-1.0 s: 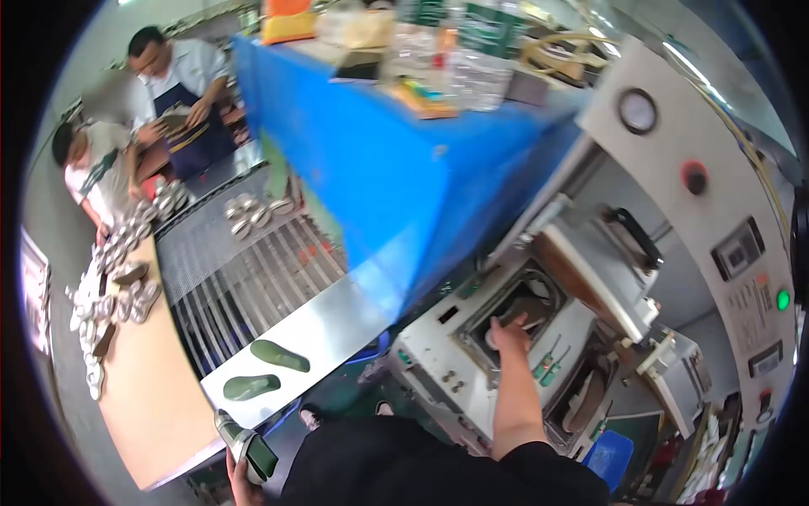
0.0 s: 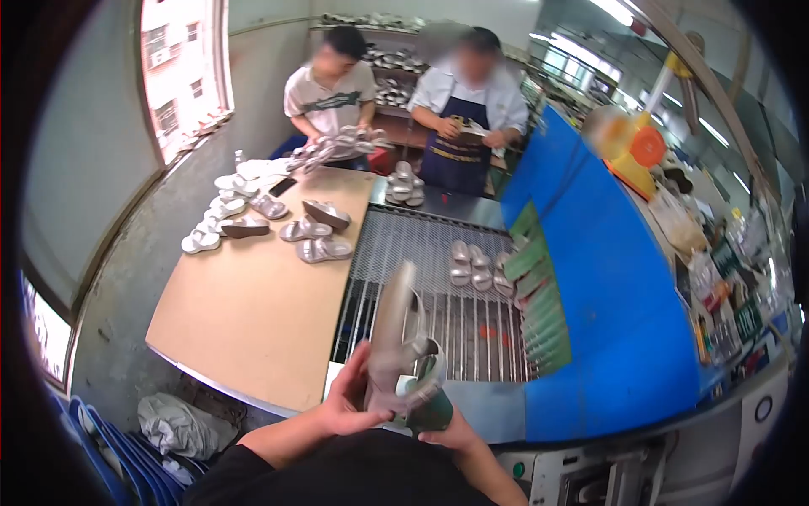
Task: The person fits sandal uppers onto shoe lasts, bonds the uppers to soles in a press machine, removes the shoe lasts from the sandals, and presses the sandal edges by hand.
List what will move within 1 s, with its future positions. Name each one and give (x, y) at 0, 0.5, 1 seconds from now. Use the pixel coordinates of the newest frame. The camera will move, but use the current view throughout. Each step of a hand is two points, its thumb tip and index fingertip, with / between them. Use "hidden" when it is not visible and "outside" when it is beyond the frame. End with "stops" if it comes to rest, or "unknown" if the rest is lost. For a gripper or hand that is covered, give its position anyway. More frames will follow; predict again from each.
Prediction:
silver two-strap sandal: (398, 344) (349, 323) (412, 377)
green shoe last: (429, 395) (472, 426) (465, 396)
left hand: (386, 422)/(372, 344) (361, 369)/(337, 317) (385, 403)/(409, 368)
right hand: (413, 432)/(416, 393) (472, 440)/(468, 438) (476, 374)/(492, 352)

